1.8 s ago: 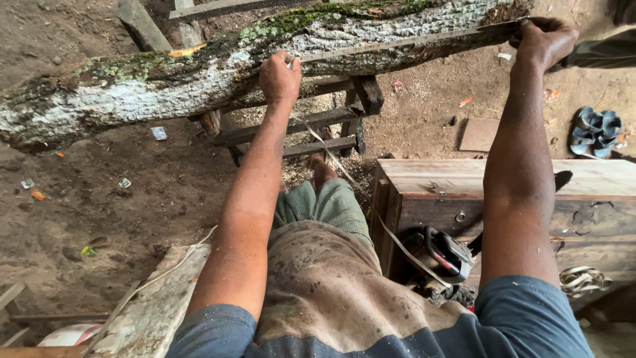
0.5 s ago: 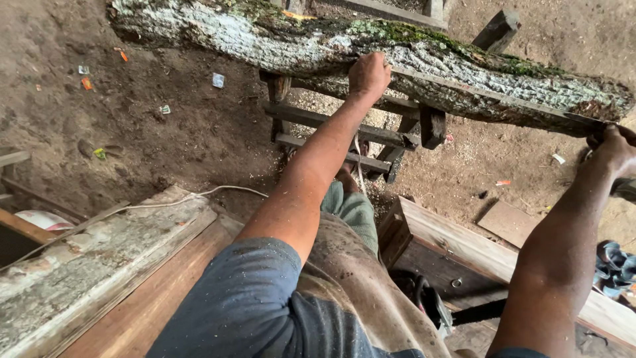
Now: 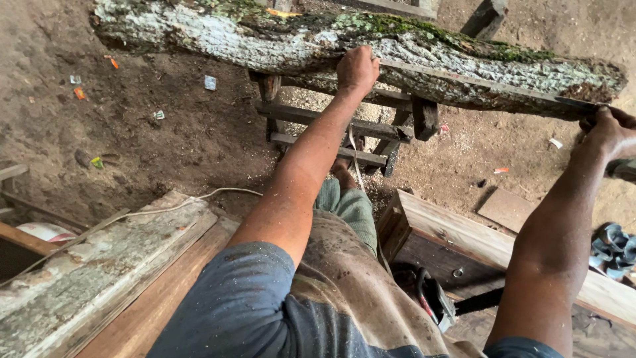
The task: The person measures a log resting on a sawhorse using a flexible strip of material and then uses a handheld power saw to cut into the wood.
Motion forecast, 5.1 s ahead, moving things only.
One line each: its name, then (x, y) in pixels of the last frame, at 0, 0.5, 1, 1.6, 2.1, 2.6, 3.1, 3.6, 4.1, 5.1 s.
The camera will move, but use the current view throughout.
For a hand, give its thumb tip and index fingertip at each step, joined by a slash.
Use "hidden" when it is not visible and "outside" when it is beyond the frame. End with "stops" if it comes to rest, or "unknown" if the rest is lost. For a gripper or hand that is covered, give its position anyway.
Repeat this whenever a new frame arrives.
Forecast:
flexible measuring tape: (427, 74) (431, 76) (432, 76) (431, 76) (435, 77) (397, 116) (382, 142) (384, 177) (386, 298) (392, 310)
left hand: (379, 52)/(375, 58) (381, 58)/(375, 64) (383, 58)/(377, 62) (383, 59)/(378, 62) (384, 60)/(377, 63) (383, 58)/(378, 63) (381, 58)/(377, 63) (377, 113)/(375, 117) (380, 295)/(385, 291) (383, 308)/(389, 306)
right hand: (612, 95)/(620, 96) (609, 88)/(624, 95) (612, 103)/(625, 105) (615, 100)/(625, 102) (608, 121)/(624, 119) (440, 255)/(443, 256) (397, 245)/(401, 245) (394, 257)/(399, 256) (366, 290)/(372, 284) (383, 310)/(388, 302)

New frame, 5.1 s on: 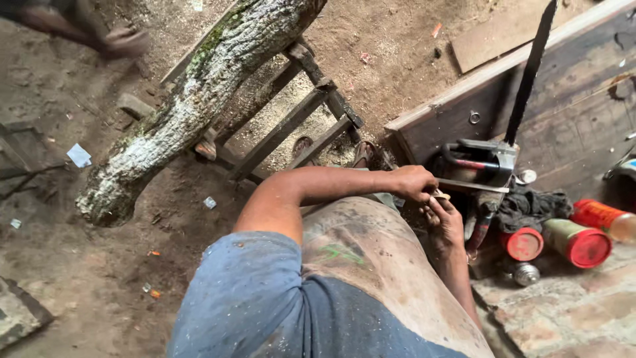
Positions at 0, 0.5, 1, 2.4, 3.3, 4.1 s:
flexible measuring tape: (439, 193) (410, 164) (395, 148) (268, 150) (254, 120) (261, 115)
left hand: (427, 199)/(433, 193) (402, 156)/(405, 149) (360, 148)/(364, 146) (267, 156)/(270, 155) (198, 145)/(202, 146) (196, 141)/(198, 144)
right hand: (432, 200)/(431, 193) (434, 173)/(435, 166) (441, 166)/(445, 157) (266, 135)/(255, 129) (337, 96)/(337, 94) (376, 81)/(370, 79)

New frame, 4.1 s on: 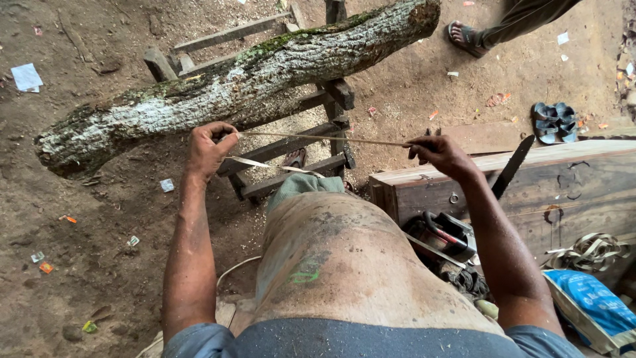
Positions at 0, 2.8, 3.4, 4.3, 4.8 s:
flexible measuring tape: (308, 137) (315, 64) (317, 64) (319, 59) (195, 135)
left hand: (237, 135)/(236, 138) (281, 60)/(280, 63) (281, 60)/(279, 63) (275, 61)/(276, 65) (125, 173)/(123, 169)
right hand: (415, 149)/(408, 145) (437, 2)/(443, 2) (440, 5)/(449, 1) (441, 6)/outside (304, 80)/(305, 75)

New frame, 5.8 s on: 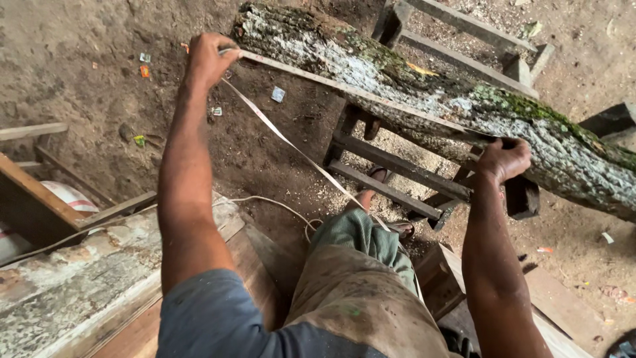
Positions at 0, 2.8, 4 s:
flexible measuring tape: (328, 83) (357, 185) (447, 270)
right hand: (499, 138)/(504, 136) (497, 144)/(503, 143) (471, 264)/(468, 255)

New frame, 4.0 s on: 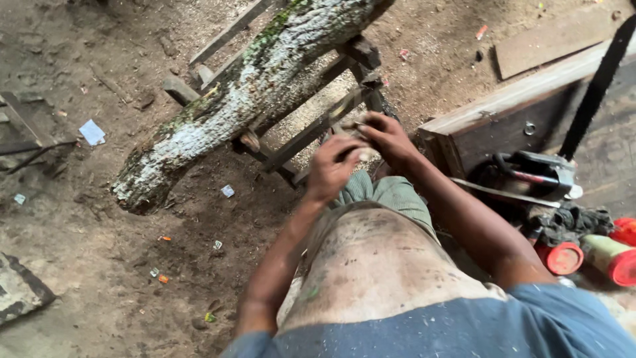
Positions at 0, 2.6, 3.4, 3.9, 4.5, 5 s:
flexible measuring tape: (360, 149) (582, 228) (599, 205) stops
left hand: (353, 151)/(358, 144) (603, 213)/(618, 198) (527, 194)/(534, 180) (523, 195)/(529, 183) (484, 193)/(497, 176) (352, 156)/(344, 142)
right hand: (360, 128)/(355, 125) outside (524, 236)/(532, 232) (557, 229)/(556, 227) (563, 232)/(564, 229) unknown

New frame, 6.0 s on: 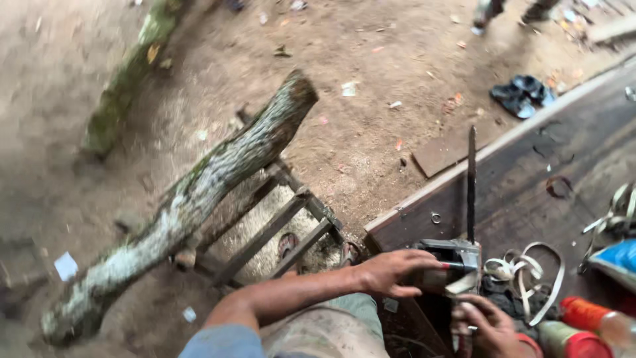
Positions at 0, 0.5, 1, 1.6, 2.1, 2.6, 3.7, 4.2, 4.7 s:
flexible measuring tape: (517, 278) (415, 276) (387, 245) (312, 249) (263, 229) (236, 175) (233, 164) stops
left hand: (415, 290)/(435, 262) (359, 250)/(366, 249) (353, 197)/(363, 195) (287, 213)/(296, 214) (233, 194)/(236, 193) (212, 191)/(211, 189) (203, 181)/(205, 183) (206, 176)/(203, 180) (207, 175)/(203, 180)
right hand: (469, 308)/(461, 296) (377, 243)/(374, 223) (376, 213)/(364, 194) (343, 176)/(342, 174) (307, 98)/(305, 96) unknown

